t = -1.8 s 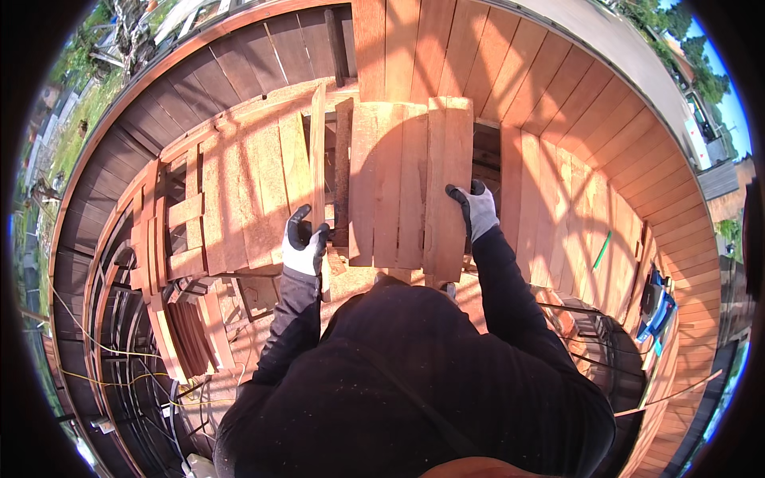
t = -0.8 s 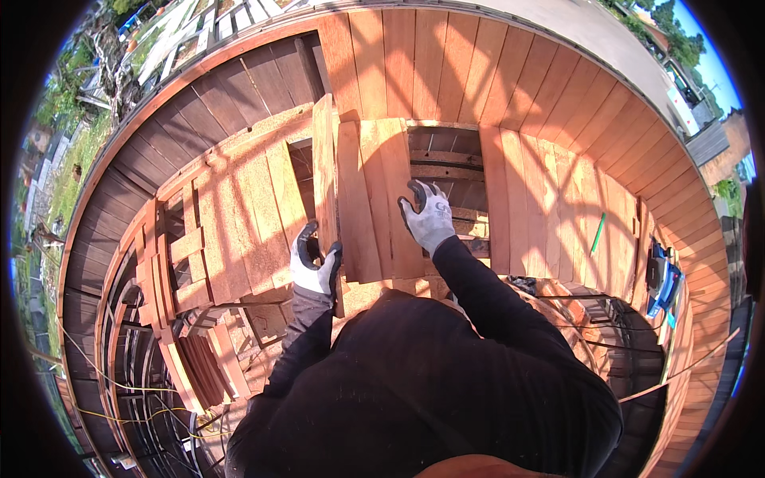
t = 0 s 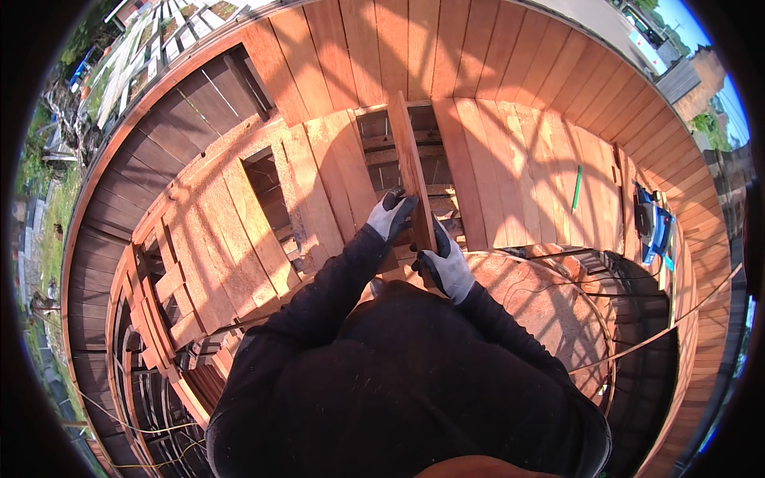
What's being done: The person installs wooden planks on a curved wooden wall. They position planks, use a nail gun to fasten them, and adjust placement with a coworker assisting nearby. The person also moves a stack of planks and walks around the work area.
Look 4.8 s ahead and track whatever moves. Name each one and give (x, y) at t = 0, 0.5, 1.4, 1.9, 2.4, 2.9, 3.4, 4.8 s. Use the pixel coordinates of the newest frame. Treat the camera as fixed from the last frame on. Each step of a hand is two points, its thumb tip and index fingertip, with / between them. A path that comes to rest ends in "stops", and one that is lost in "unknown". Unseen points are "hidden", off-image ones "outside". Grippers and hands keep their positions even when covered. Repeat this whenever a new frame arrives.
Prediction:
reddish wooden plank with dark grain: (411, 179) (416, 168) (400, 171) (421, 178) (422, 180) (428, 178) stops
left hand: (411, 196)/(414, 198) (378, 223)/(383, 216) (400, 169)/(407, 175) (424, 162)/(418, 171) (422, 169)/(420, 175) (427, 160)/(426, 169) (425, 164)/(412, 170) (420, 166)/(425, 169)
right hand: (420, 254)/(427, 220) (409, 224)/(427, 192) (433, 251)/(433, 228) (504, 250)/(504, 234) (529, 223)/(528, 206) (527, 210)/(534, 188) (526, 211)/(532, 189) (555, 235)/(558, 222)

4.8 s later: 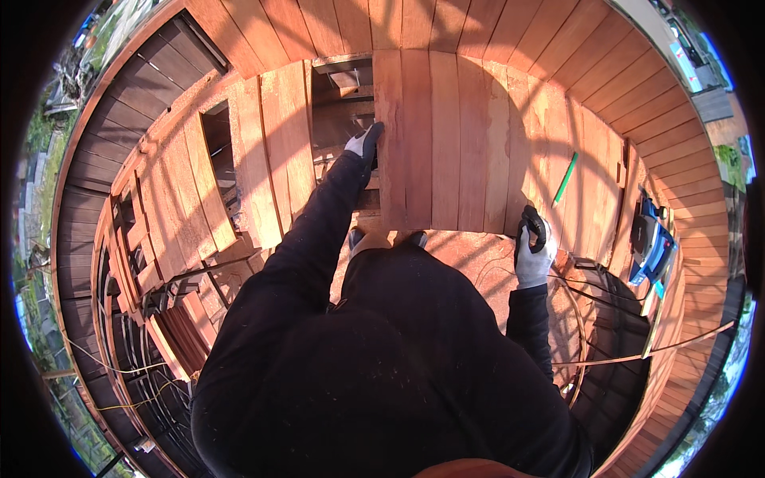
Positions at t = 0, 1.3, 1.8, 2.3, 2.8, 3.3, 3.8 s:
reddish wooden plank with dark grain: (390, 137) (374, 136) (534, 196) (372, 149) (389, 136) (396, 136) (398, 135)
left hand: (379, 123)/(388, 127) (369, 121)/(372, 128) (474, 181)/(484, 172) (362, 147)/(362, 164) (379, 127)/(373, 137) (393, 126)/(391, 132) (388, 121)/(381, 125)
right hand: (525, 226)/(532, 212) (486, 297)/(495, 285) (622, 240)/(639, 216) (564, 226)/(576, 202) (574, 191)/(588, 179) stops

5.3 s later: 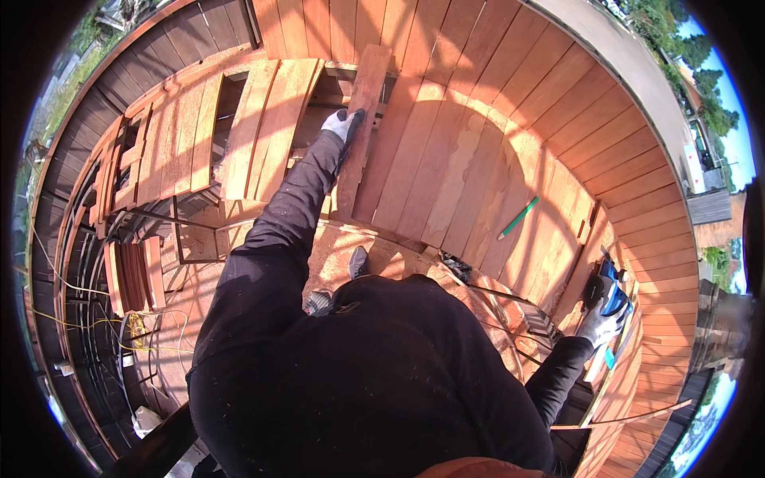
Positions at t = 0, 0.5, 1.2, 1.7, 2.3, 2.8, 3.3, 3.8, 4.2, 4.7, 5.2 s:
reddish wooden plank with dark grain: (361, 125) (445, 88) (591, 155) (649, 213) (637, 258) (648, 211) (656, 246) (624, 231) (653, 183) (625, 253) (460, 229)
blue and gray electric planer: (610, 294) (604, 312) (619, 330) (607, 344) (663, 329) (637, 337) (630, 342) (665, 325) (603, 342) (660, 319) (666, 323)
left hand: (362, 112)/(358, 118) (437, 82)/(437, 99) (600, 127)/(582, 138) (663, 201)/(646, 195) (623, 270)/(616, 259) (663, 201)/(640, 193) (661, 244)/(648, 238) (632, 225)/(616, 218) (676, 161)/(655, 162) (622, 263)/(610, 250) (452, 242)/(443, 233)
right hand: (604, 298)/(628, 301) (624, 309)/(633, 304) (628, 354)/(644, 339) (623, 371)/(636, 345) (664, 356)/(677, 334) (644, 365)/(657, 342) (639, 370)/(652, 344) (666, 351)/(678, 333) (625, 364)/(637, 337) (665, 342)/(675, 319) (680, 338)/(686, 320)

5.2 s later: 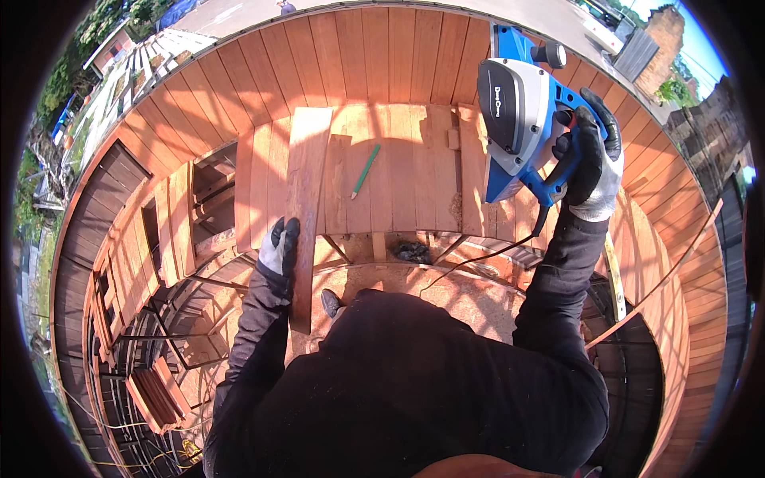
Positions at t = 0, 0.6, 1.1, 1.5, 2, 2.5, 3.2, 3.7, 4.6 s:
reddish wooden plank with dark grain: (305, 209) (272, 246) (238, 252) (207, 244) (139, 231) (57, 231) (126, 229) (69, 203) (249, 196)
blue and gray electric planer: (520, 114) (513, 192) (521, 186) stops
left hand: (298, 221)/(300, 222) (269, 254)/(275, 267) (242, 260)/(249, 266) (204, 254)/(210, 257) (132, 237)/(128, 235) (48, 227)/(45, 225) (116, 231)/(119, 228) (59, 197)/(60, 199) (239, 186)/(241, 184)
right hand: (588, 118)/(585, 100) (523, 162)/(529, 151) (535, 155)/(552, 141) (394, 148)/(399, 129) (308, 144)/(309, 127) (319, 145)/(319, 126) (316, 142)/(318, 125) (314, 143)/(317, 125) (308, 145)/(313, 126)

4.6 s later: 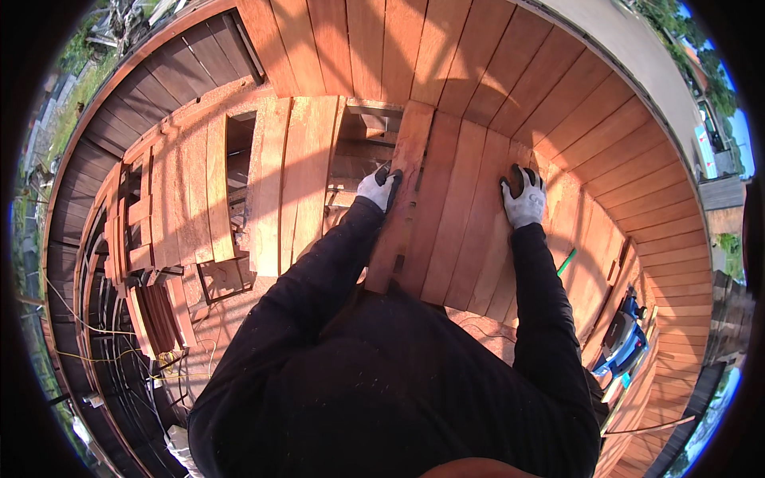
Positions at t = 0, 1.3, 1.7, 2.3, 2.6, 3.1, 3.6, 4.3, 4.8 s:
reddish wooden plank with dark grain: (402, 194) (406, 197) (406, 196) (404, 200) (406, 200) (403, 197) (402, 173) (573, 320) (495, 261)
left hand: (396, 175)/(393, 167) (405, 181)/(400, 189) (404, 182)/(398, 191) (411, 193)/(400, 193) (410, 192)/(404, 193) (402, 180)/(404, 183) (397, 167)/(400, 169) (519, 308)/(520, 274) (485, 292)/(482, 277)
right hand: (504, 183)/(519, 166) (505, 179)/(519, 163) (502, 178)/(518, 162) (504, 181)/(519, 166) (505, 182)/(519, 166) (504, 182)/(518, 166) (503, 175)/(514, 158) (586, 313)/(590, 291) (589, 312)/(614, 301)

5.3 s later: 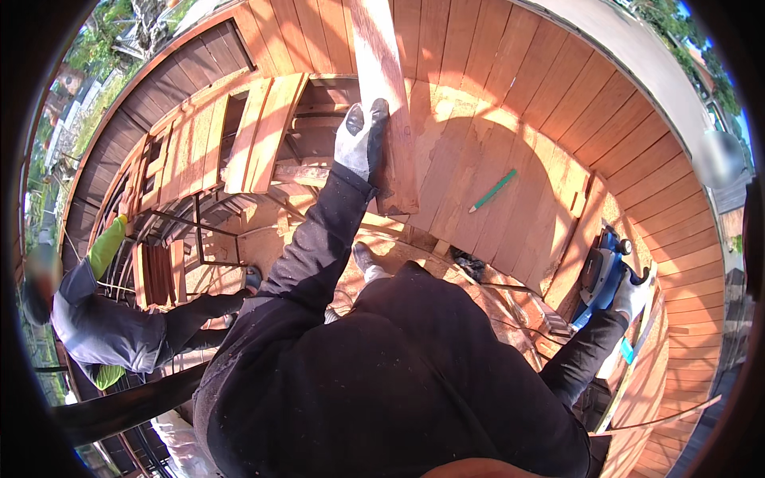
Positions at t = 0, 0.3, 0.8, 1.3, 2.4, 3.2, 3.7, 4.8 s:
reddish wooden plank with dark grain: (386, 90) (430, 84) (513, 33) (547, 39) (543, 88) (554, 131) (557, 174) (397, 140)
blue and gray electric planer: (601, 275) (603, 286) (608, 266) (553, 253) (552, 243) (593, 215) (644, 196) (624, 293)
left hand: (382, 104)/(387, 106) (419, 82)/(420, 90) (510, 18)/(503, 30) (552, 19)/(528, 31) (532, 99)/(520, 96) (507, 185)/(501, 173) (504, 233)/(494, 218) (386, 163)/(391, 150)
right hand: (627, 270)/(646, 267) (630, 276)/(641, 266) (640, 286)/(653, 262) (596, 260)/(601, 234) (598, 246)/(598, 219) (626, 230)/(625, 199) (663, 217)/(665, 191) (638, 275)/(641, 271)

